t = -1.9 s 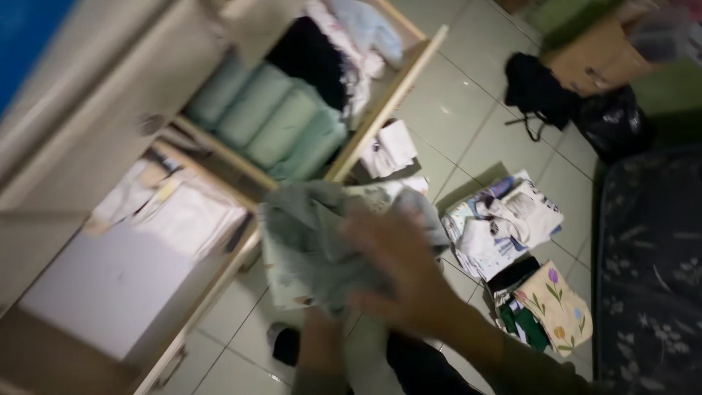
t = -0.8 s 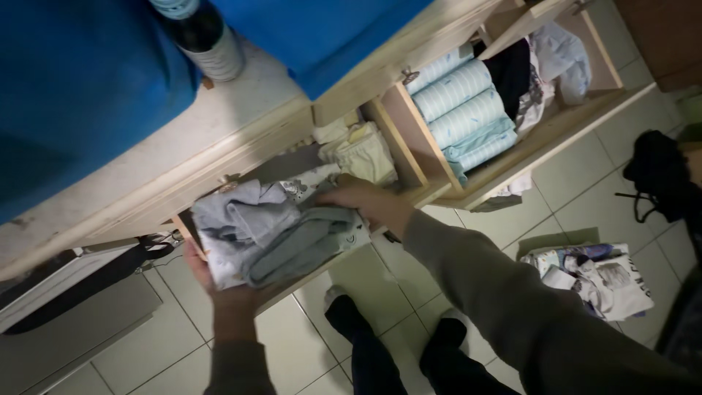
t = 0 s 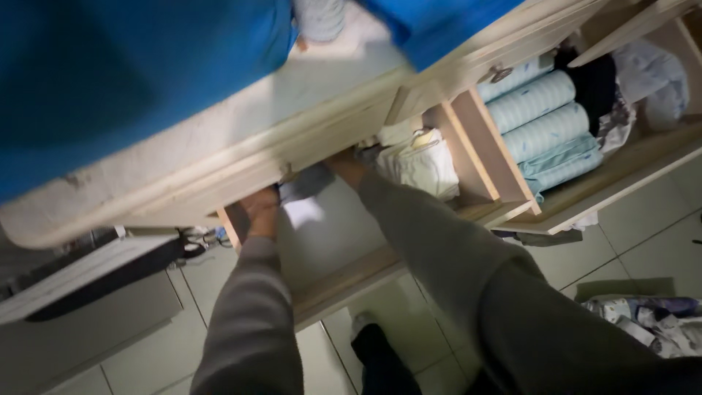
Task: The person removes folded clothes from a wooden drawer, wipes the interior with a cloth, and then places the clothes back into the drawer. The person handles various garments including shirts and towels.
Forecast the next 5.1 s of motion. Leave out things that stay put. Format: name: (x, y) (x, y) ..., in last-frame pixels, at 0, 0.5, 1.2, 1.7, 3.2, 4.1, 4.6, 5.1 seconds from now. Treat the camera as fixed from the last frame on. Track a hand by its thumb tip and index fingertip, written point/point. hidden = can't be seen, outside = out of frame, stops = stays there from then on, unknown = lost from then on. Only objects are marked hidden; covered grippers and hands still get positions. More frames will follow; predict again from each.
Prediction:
stack of folded gray clothes: (305, 183) (294, 193) (289, 208) (296, 205) hidden hidden hidden (317, 216)
folded olive green garment: (548, 238) (548, 238) (548, 238) (548, 238) (535, 251) (580, 237) (632, 273) (700, 306)
bundle of folded white cloths: (585, 223) (585, 223) (585, 223) (585, 223) (549, 231) (594, 238) (672, 285) outside
left hand: (268, 171)/(256, 163) (273, 184)/(255, 173) (287, 220)/(256, 201) (290, 237)/(276, 201) (495, 237)/(480, 225) (521, 226)/(527, 233) (602, 262)/(623, 264) (615, 271)/(642, 260)
right hand: (314, 141)/(315, 129) (310, 172)/(310, 158) (322, 218)/(323, 179) (338, 207)/(318, 181) (529, 247)/(575, 222) (559, 253)/(603, 241) (620, 310)/(698, 285) (658, 351)/outside

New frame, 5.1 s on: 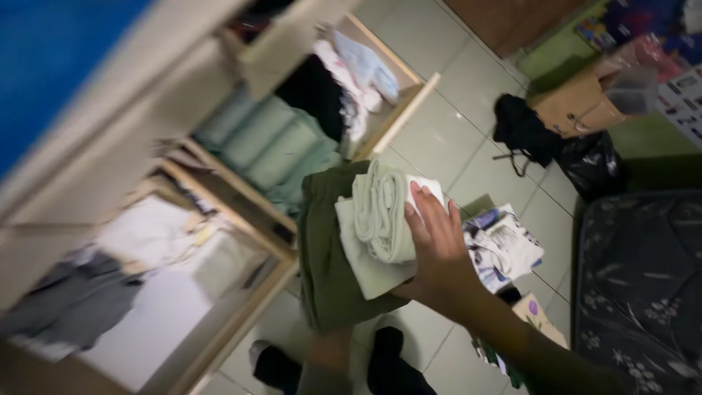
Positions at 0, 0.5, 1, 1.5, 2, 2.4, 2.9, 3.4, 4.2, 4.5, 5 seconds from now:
folded olive green garment: (340, 258) (202, 364) outside (160, 322) (99, 358) (145, 328) (118, 331) stops
bundle of folded white cloths: (384, 225) (215, 274) (97, 318) (79, 296) (134, 279) (152, 305) (118, 367) (195, 301) (207, 286) (194, 292) (189, 309)
left hand: (321, 235)/(357, 209) (176, 330)/(205, 313) outside/(105, 373) (131, 346)/(132, 342) (81, 323)/(33, 313) (112, 309)/(90, 305) outside/(90, 338) (175, 311)/(177, 292) (210, 284)/(180, 283) (176, 293)/(115, 300) (367, 229)/(367, 221)
right hand: (385, 289)/(406, 206) (173, 340)/(133, 293) outside (89, 338)/(64, 270) (121, 296)/(128, 236) (134, 328)/(139, 261) (134, 392)/outside (219, 310)/(184, 325) (219, 284)/(188, 252) (218, 278)/(215, 262) (406, 198)/(401, 196)

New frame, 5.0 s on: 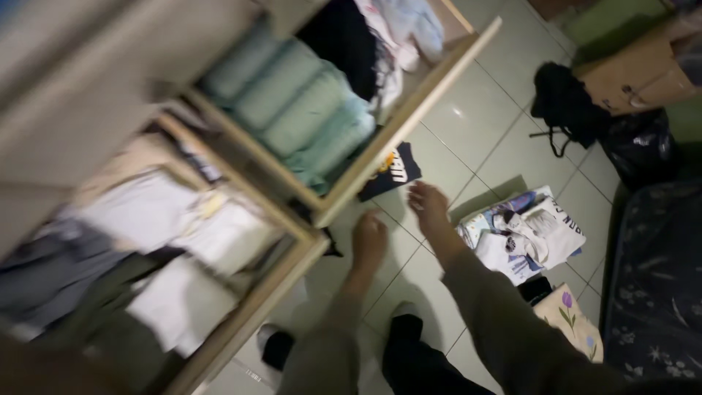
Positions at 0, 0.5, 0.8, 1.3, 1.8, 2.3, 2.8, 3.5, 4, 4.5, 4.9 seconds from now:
black URBAN tiger shirt: (389, 170) (380, 179) (389, 182) (474, 224) (259, 242) (50, 317) (70, 284) (9, 301) (65, 325) hidden hidden
left hand: (379, 218)/(378, 209) (362, 202)/(356, 195) (352, 202)/(348, 206) (432, 223)/(440, 223) (190, 287)/(231, 265) outside/(33, 334) outside (71, 289)/(11, 292) (272, 295)/(264, 272) (474, 236)/(473, 226) (457, 274)/(450, 270)
right hand: (422, 185)/(417, 183) (385, 187)/(376, 191) (394, 187)/(389, 184) (514, 234)/(502, 224) (320, 211)/(308, 201) (69, 257)/(90, 239) (76, 212)/(95, 196) (58, 286)/(45, 235) (291, 298)/(280, 285) (513, 269)/(507, 254) (501, 273)/(490, 255)

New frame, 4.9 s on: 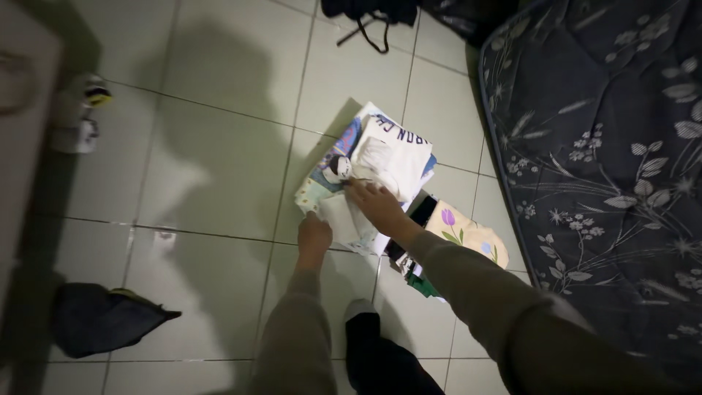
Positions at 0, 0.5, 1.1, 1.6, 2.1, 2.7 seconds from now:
white lettered shirt with blue garment beneath: (393, 159) (393, 159) (370, 167) (366, 175) (382, 157) hidden
left hand: (324, 221)/(316, 216) (339, 210)/(328, 195) (364, 189)/(366, 176) (360, 218)/(351, 207) (345, 212)/(355, 212) (21, 372)/(2, 302)
right hand: (370, 208)/(351, 188) (375, 219)/(365, 212) (382, 176)/(395, 150) (380, 176)/(385, 157) (414, 164)/(415, 157) (254, 248)/(163, 272)

